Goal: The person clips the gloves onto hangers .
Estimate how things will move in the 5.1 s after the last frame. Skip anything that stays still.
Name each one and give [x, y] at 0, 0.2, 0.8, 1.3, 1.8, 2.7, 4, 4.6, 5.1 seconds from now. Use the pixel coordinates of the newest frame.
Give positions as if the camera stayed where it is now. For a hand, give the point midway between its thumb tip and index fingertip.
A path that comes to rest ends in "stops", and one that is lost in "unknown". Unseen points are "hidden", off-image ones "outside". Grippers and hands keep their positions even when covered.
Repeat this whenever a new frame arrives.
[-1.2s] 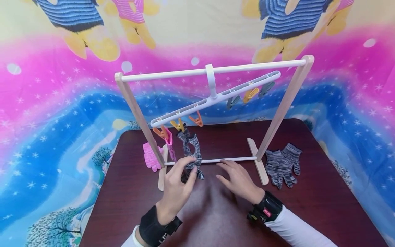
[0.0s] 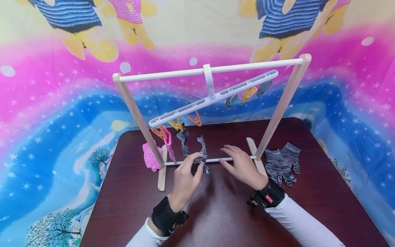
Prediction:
grey striped glove: [201, 154] [201, 153] [200, 151] [198, 149] [198, 147] [198, 147] [196, 146] [196, 145] [193, 143]
left hand: [204, 159] [203, 159] [202, 154] [202, 151] [202, 149] [203, 148] [199, 150] stops
right hand: [222, 155] [222, 154] [218, 146] [213, 135] [205, 123] [191, 118] stops

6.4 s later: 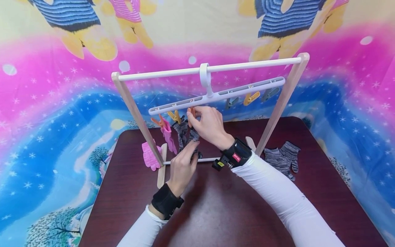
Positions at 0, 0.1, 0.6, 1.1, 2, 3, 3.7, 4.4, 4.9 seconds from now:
right hand: [191, 117] [190, 117] [190, 117] [190, 117] [189, 117] [188, 117] [192, 117] [196, 119] [200, 124]

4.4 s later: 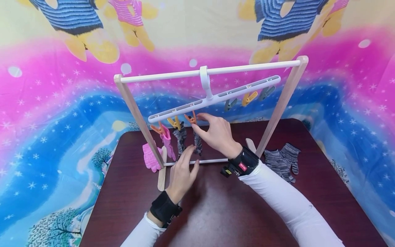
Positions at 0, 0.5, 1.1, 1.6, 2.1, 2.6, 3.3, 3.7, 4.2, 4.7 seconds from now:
left hand: [199, 153] [198, 154] [198, 156] [198, 158] [197, 161] [196, 163] [199, 168] [200, 170] [203, 172] [209, 174]
right hand: [197, 120] [200, 125] [205, 131] [209, 137] [213, 144] [215, 151] [219, 162] [225, 162] [234, 162] [245, 163]

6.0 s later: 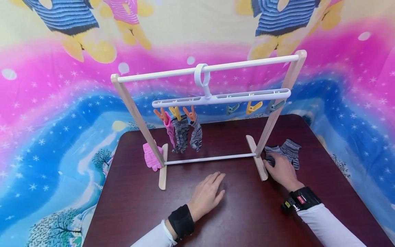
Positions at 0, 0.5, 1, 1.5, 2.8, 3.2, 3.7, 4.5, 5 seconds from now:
grey striped glove: [275, 161] [275, 161] [275, 160] [275, 160] [277, 158] [277, 158] [277, 156] [273, 156] [268, 157]
left hand: [227, 183] [233, 188] [233, 190] [234, 190] [229, 184] [230, 179] [231, 174] [227, 168] [226, 164]
right hand: [269, 158] [273, 158] [273, 159] [276, 162] [287, 153] [287, 152] [288, 151] [282, 151] [276, 150]

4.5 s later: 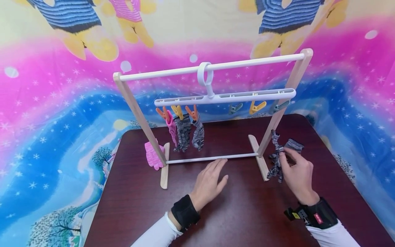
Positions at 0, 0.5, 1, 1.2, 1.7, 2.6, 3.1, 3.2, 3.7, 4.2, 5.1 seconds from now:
grey striped glove: [276, 156] [272, 156] [266, 155] [264, 154] [258, 153] [253, 149] [251, 148] [251, 147] [247, 144] stops
left hand: [229, 168] [229, 164] [229, 158] [228, 155] [226, 148] [223, 136] [222, 130] [222, 128] [226, 120] [232, 114] [237, 106]
right hand: [285, 151] [280, 151] [274, 149] [272, 149] [265, 148] [258, 144] [257, 142] [256, 141] [252, 139] [252, 138] [249, 136]

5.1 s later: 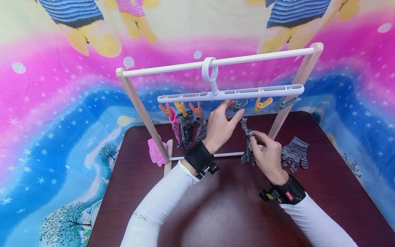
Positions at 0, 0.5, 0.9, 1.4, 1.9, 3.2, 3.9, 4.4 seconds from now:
grey striped glove: [249, 141] [248, 140] [248, 140] [248, 141] [247, 141] [247, 137] [244, 134] [246, 133]

